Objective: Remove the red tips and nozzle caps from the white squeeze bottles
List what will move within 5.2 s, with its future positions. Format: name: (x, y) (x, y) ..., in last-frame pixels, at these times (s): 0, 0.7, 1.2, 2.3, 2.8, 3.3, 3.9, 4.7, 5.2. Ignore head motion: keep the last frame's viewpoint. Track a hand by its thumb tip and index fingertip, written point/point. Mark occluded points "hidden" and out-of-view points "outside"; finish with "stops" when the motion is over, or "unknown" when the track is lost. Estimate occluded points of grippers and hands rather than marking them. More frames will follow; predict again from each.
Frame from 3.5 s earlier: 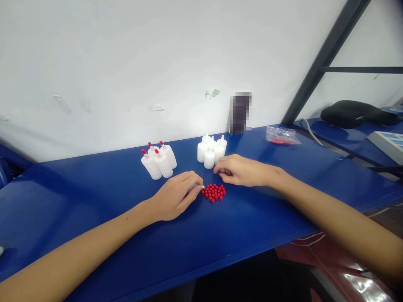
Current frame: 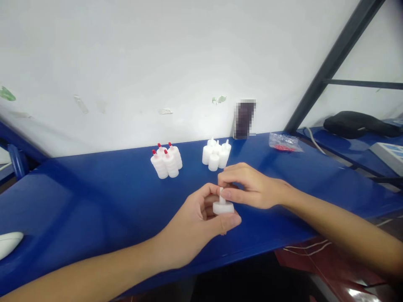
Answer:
white nozzle cap: (223, 206) (208, 180) (221, 151) (221, 152) hidden hidden hidden hidden hidden
stack of white nozzle caps: (171, 166) (171, 166) (171, 165) (188, 180) (184, 185) (184, 192) (180, 186) (183, 185) (184, 176)
red tip: (166, 152) (166, 152) (167, 152) (187, 166) (192, 177) (197, 187) (210, 185) (224, 183) (225, 181)
left hand: (244, 216)/(231, 202) (204, 194)/(204, 173) (168, 161)/(167, 152) (190, 179)/(191, 170) (192, 190)/(192, 186) (197, 194)/(191, 197) (195, 187)/(188, 193) (199, 186)/(189, 191) (199, 176)/(199, 167)
right hand: (221, 193)/(232, 197) (216, 170)/(226, 175) (222, 147)/(226, 153) (218, 149)/(217, 148) (204, 175)/(201, 174) (195, 193)/(197, 192) (219, 172)/(226, 176) (225, 177)/(229, 183) unknown

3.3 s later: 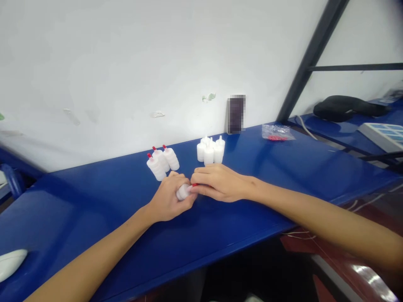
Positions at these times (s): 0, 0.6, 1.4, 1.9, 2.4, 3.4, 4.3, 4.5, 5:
stack of white nozzle caps: (183, 192) (179, 187) (183, 185) (183, 176) (191, 176) (183, 177) (188, 185) (187, 189) (188, 190)
red tip: (194, 185) (207, 182) (221, 179) (221, 177) hidden hidden hidden hidden hidden
red tip: hidden hidden hidden hidden hidden (187, 167) (195, 178) (197, 183) (205, 179)
left hand: (195, 192)/(190, 196) (192, 186)/(187, 192) (196, 185)/(187, 190) (195, 175)/(195, 166) (200, 181)/(197, 173) (196, 185)/(191, 178) (200, 188)/(197, 183) (196, 190)/(195, 189) (195, 189)/(193, 192)
right hand: (192, 192)/(195, 191) (215, 168)/(222, 172) (221, 173)/(226, 178) unknown

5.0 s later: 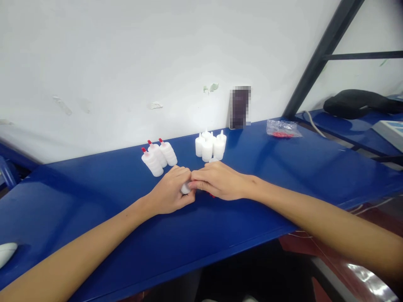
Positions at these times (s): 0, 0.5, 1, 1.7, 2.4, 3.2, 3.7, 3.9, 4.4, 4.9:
stack of white nozzle caps: (185, 188) (181, 179) (183, 183) (183, 185) (181, 189) (183, 186) (188, 186) (185, 181) (189, 182) (185, 180)
red tip: (204, 177) (212, 173) (219, 170) hidden hidden hidden hidden hidden hidden hidden
red tip: hidden hidden hidden hidden (187, 187) (190, 178) (205, 174) (210, 172) (222, 169) (219, 176)
left hand: (192, 187)/(190, 190) (190, 179)/(187, 178) (194, 183)/(189, 184) (193, 187)/(189, 186) (195, 189)/(186, 195) (188, 179)/(186, 192) (193, 183)/(192, 191) (187, 179)/(193, 185) (191, 175)/(191, 188) (187, 169)/(189, 187)
right hand: (191, 184)/(203, 189) (214, 168)/(218, 169) (226, 172)/(217, 172) (215, 171)/(210, 170) (212, 160)/(218, 166) (203, 182)/(198, 173) (198, 189)/(205, 190) (205, 174)/(221, 181) (222, 170)/(222, 171) (223, 175)/(215, 179)

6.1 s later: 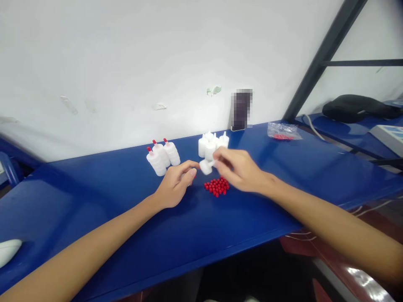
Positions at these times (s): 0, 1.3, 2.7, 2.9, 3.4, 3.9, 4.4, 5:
white nozzle cap: (206, 166) hidden (215, 159) (215, 159) hidden hidden hidden hidden
left hand: (196, 169)/(201, 175) (198, 182)/(202, 183) (202, 184)/(205, 183) (204, 188)/(204, 180) (193, 179)/(195, 188) (200, 179)/(201, 188) (200, 180)/(202, 187) (202, 178)/(203, 183)
right hand: (216, 165)/(216, 167) (212, 166)/(225, 175) (205, 182)/(208, 184) (206, 182)/(207, 182) (225, 144)/(223, 144) (221, 151)/(216, 147) (201, 180)/(208, 178) (209, 172)/(215, 177)

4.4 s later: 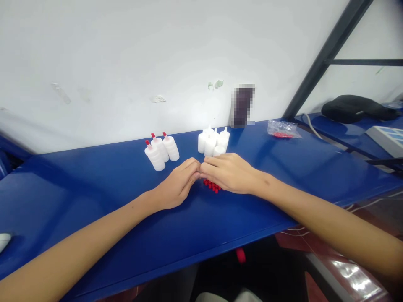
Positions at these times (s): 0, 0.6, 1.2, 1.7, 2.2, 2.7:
white nozzle cap: hidden hidden (195, 177) (203, 188) (201, 177) (218, 143)
left hand: (200, 175)/(201, 182) (202, 173)/(203, 179) (202, 181)/(206, 165) (201, 177)/(206, 172) (195, 169)/(199, 169) (186, 167)/(177, 184)
right hand: (201, 176)/(207, 174) (209, 168)/(214, 173) (203, 185)/(207, 185) (212, 167)/(217, 174) (207, 168)/(208, 170) (219, 140)/(222, 142)

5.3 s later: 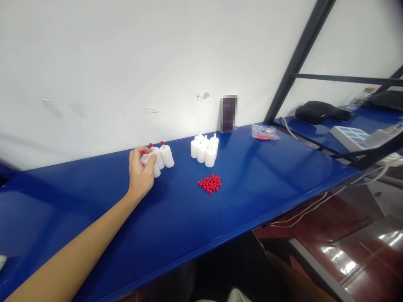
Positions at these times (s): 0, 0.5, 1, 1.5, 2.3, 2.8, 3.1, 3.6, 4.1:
stack of white nozzle caps: (152, 165) (150, 166) (147, 173) (175, 180) (179, 179) (185, 171) (198, 164) (202, 169) (201, 166)
red tip: hidden hidden (257, 232) (235, 178) (222, 182) stops
left hand: (153, 156)/(151, 154) (153, 157)/(150, 154) (153, 165)/(151, 167) (187, 181)/(182, 182) (185, 178)/(185, 177) (192, 170)/(192, 168) (204, 166)/(204, 165) (209, 171)/(206, 170) (206, 169)/(206, 166)

